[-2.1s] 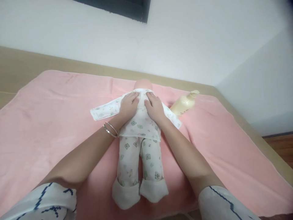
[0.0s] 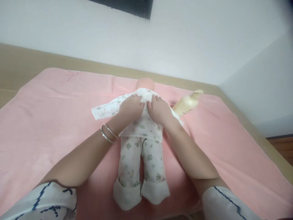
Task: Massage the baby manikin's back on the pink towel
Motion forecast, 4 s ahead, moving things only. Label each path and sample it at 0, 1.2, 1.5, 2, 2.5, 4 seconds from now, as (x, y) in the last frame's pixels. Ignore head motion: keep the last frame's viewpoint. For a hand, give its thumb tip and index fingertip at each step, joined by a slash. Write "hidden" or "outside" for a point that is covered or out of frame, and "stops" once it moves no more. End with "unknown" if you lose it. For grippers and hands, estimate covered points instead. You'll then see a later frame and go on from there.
left hand: (142, 102)/(141, 104) (141, 101)/(142, 98) (141, 97)/(141, 96) (142, 104)/(144, 104) (138, 99)/(140, 94) unknown
right hand: (149, 101)/(152, 97) (149, 98)/(151, 95) (146, 105)/(150, 99) (148, 100)/(150, 96) (145, 106)/(148, 95) (146, 102)/(143, 89)

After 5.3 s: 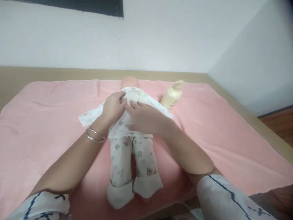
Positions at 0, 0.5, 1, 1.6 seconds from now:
left hand: (126, 100)/(128, 95) (167, 94)/(166, 92) (164, 57)/(175, 71) (133, 78)/(151, 85)
right hand: (130, 124)/(123, 104) (185, 68)/(184, 47) unknown

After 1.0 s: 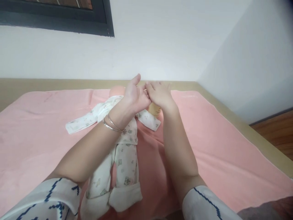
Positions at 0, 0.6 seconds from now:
left hand: (140, 71)/(155, 82) (112, 89)/(132, 94)

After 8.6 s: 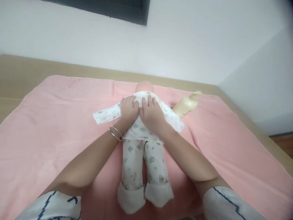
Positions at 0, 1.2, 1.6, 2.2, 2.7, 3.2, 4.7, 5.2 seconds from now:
left hand: (136, 102)/(138, 99) (135, 102)/(137, 98) (135, 102)/(137, 98) (136, 101)/(137, 96) (142, 106)/(144, 107) (140, 102)/(141, 103) (140, 104)/(143, 106) (139, 102)/(140, 96)
right hand: (141, 108)/(142, 98) (144, 104)/(146, 96) (143, 103)/(145, 95) (144, 102)/(148, 93) (147, 101)/(150, 94) (144, 105)/(144, 97) (145, 105)/(150, 101) (145, 105)/(147, 105)

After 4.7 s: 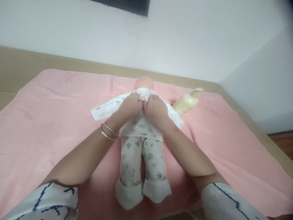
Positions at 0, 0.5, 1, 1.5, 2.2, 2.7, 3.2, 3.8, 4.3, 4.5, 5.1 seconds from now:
left hand: (139, 101)/(142, 103) (138, 98)/(139, 93) (138, 98)/(138, 93) (138, 99)/(138, 102) (136, 98)/(138, 103) (136, 97)/(138, 100) (141, 109)/(140, 115) (139, 97)/(140, 101) (140, 103)/(140, 108) (139, 100)/(141, 106) (139, 101)/(139, 104)
right hand: (144, 101)/(150, 98) (144, 102)/(146, 102) (144, 101)/(148, 92) (144, 101)/(147, 93) (142, 104)/(144, 101) (143, 101)/(144, 99) (147, 96)/(148, 96) (144, 103)/(148, 107) (145, 98)/(148, 99) (146, 99)/(150, 104) (145, 102)/(148, 106)

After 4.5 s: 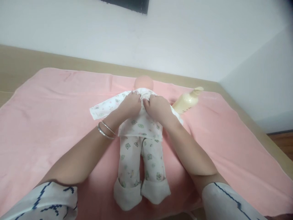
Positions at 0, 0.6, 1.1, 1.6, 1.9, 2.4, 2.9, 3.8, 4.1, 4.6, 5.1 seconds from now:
left hand: (138, 100)/(140, 105) (138, 101)/(138, 104) (140, 100)/(141, 103) (140, 96)/(139, 96) (139, 96)/(139, 93) (139, 96)/(139, 93) (140, 96)/(140, 93) (139, 96)/(139, 99) (138, 95)/(138, 99) (139, 103)/(139, 105) (139, 98)/(139, 101)
right hand: (145, 99)/(149, 103) (144, 101)/(148, 105) (145, 97)/(148, 99) (144, 100)/(146, 100) (144, 97)/(146, 96) (144, 97)/(146, 96) (144, 97)/(147, 96) (145, 102)/(147, 104) (146, 104)/(148, 107) (144, 97)/(146, 98) (145, 103)/(147, 106)

